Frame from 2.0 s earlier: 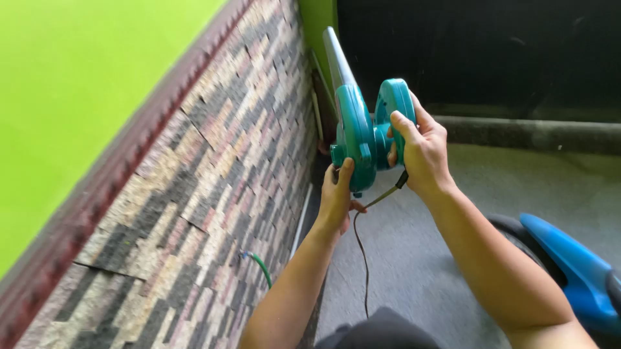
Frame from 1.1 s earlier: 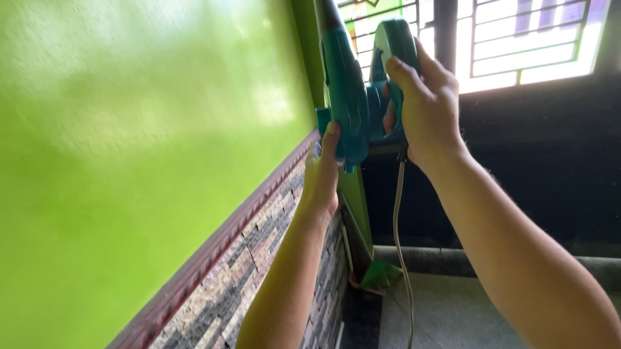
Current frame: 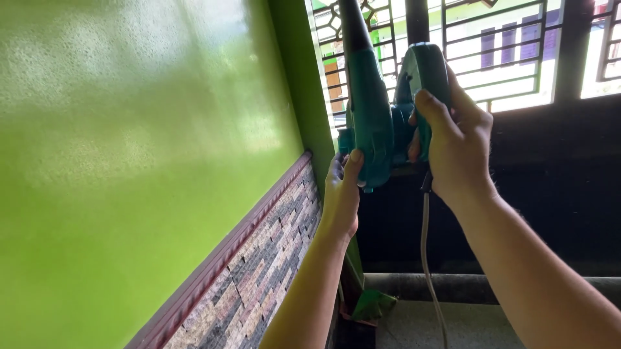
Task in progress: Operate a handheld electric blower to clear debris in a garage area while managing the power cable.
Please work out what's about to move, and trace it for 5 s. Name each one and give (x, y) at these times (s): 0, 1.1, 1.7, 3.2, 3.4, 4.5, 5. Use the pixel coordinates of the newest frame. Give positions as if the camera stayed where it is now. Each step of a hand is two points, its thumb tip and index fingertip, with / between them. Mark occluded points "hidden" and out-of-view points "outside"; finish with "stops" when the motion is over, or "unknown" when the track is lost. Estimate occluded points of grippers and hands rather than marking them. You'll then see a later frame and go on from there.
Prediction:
teal electric blower: (380, 114) (386, 100) (374, 245) (335, 200) (334, 190) (373, 217) (408, 317)
blower power cable: (426, 267) (446, 266) outside (385, 285) (384, 268) (408, 287) outside
left hand: (356, 155)/(347, 152) (361, 142)/(352, 134) (364, 265)/(374, 270) (329, 236)/(327, 229) (326, 224)/(325, 219) (364, 238)/(369, 243) (397, 321)/(408, 345)
right hand: (418, 98)/(431, 59) (431, 74)/(422, 57) (391, 228)/(394, 208) (355, 188)/(360, 163) (353, 173)/(357, 151) (389, 199)/(391, 182) (420, 296)/(426, 286)

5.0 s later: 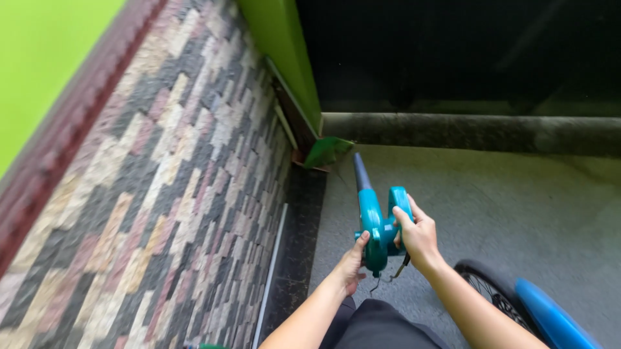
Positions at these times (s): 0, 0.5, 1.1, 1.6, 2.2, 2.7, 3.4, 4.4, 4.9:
teal electric blower: (376, 225) (386, 230) (437, 213) (458, 172) (476, 144) (526, 152) (590, 129) outside outside
blower power cable: (386, 280) (395, 271) (440, 252) (464, 205) (484, 168) (525, 176) (574, 153) outside outside
left hand: (363, 234)/(372, 240) (374, 229)/(376, 245) (427, 209)/(420, 230) (450, 166)/(442, 190) (469, 137)/(458, 167) (525, 137)/(508, 167) (588, 115)/(567, 144) outside outside
right hand: (396, 209)/(404, 191) (403, 212)/(408, 201) (461, 198)/(465, 191) (483, 155)/(486, 152) (497, 126)/(498, 126) (553, 140)/(557, 143) outside outside outside

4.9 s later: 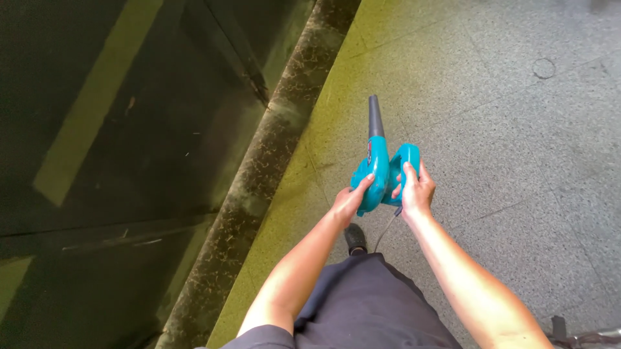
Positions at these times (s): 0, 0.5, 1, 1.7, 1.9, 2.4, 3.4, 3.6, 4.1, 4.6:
teal electric blower: (382, 173) (330, 216) (283, 288) outside outside outside outside outside outside outside
blower power cable: (384, 232) (357, 250) (325, 296) outside outside outside outside outside outside outside
left hand: (370, 176)/(365, 190) (319, 222)/(327, 236) (275, 306)/(298, 294) outside outside outside outside outside outside outside
right hand: (407, 163)/(406, 157) (338, 192)/(336, 186) (270, 270)/(269, 259) outside outside outside outside outside outside outside

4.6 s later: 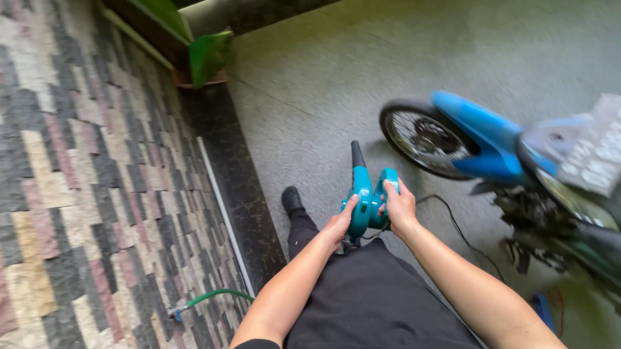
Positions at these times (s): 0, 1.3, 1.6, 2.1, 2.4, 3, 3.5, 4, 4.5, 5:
teal electric blower: (366, 200) (372, 320) outside outside outside outside outside outside outside outside
blower power cable: (450, 213) (475, 271) (486, 289) outside outside outside outside outside outside outside
left hand: (354, 197)/(351, 215) (361, 326)/(364, 329) outside outside outside outside outside outside outside outside
right hand: (385, 181)/(389, 172) (387, 305)/(388, 285) (438, 347)/(434, 327) outside outside outside outside outside outside outside

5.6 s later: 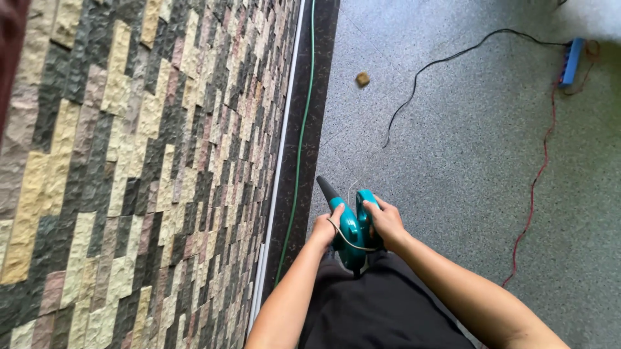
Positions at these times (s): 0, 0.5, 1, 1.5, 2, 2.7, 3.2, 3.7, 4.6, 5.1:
teal electric blower: (349, 227) (378, 261) (475, 327) outside outside outside outside outside outside outside
blower power cable: (394, 118) (398, 136) (426, 165) (471, 203) (557, 218) (615, 196) outside outside outside outside
left hand: (343, 205)/(341, 221) (367, 237)/(371, 256) (482, 311)/(467, 306) outside/(531, 337) outside outside outside outside outside outside
right hand: (365, 203)/(365, 196) (392, 236)/(389, 227) (519, 322)/(517, 307) outside/(594, 348) outside outside outside outside outside outside

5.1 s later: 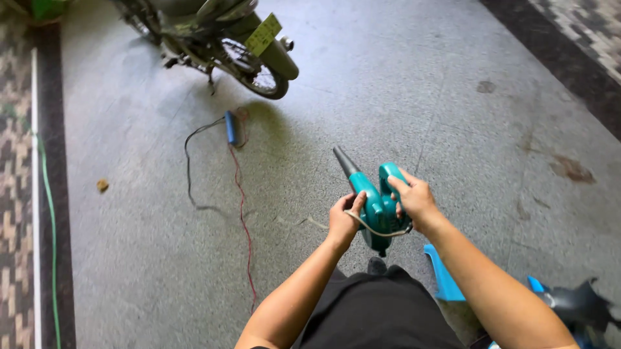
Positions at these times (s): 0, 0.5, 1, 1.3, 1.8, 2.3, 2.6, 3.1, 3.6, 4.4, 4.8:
teal electric blower: (374, 204) (343, 170) (335, 158) (337, 145) (336, 111) (320, 75) (307, 47) outside outside outside outside
blower power cable: (228, 215) (227, 188) (222, 174) (225, 169) (239, 170) (221, 156) (207, 135) (218, 102) (256, 42) outside outside
left hand: (363, 195)/(361, 195) (330, 163)/(330, 164) (325, 148)/(328, 152) (327, 134)/(328, 139) (323, 103)/(325, 108) (310, 68)/(313, 75) (297, 38)/(301, 45) outside outside outside outside
right hand: (390, 180)/(391, 168) (354, 142)/(354, 131) (347, 133)/(352, 127) (349, 119)/(353, 115) (343, 81)/(343, 79) (329, 47)/(331, 44) (317, 16)/(320, 13) outside outside outside outside

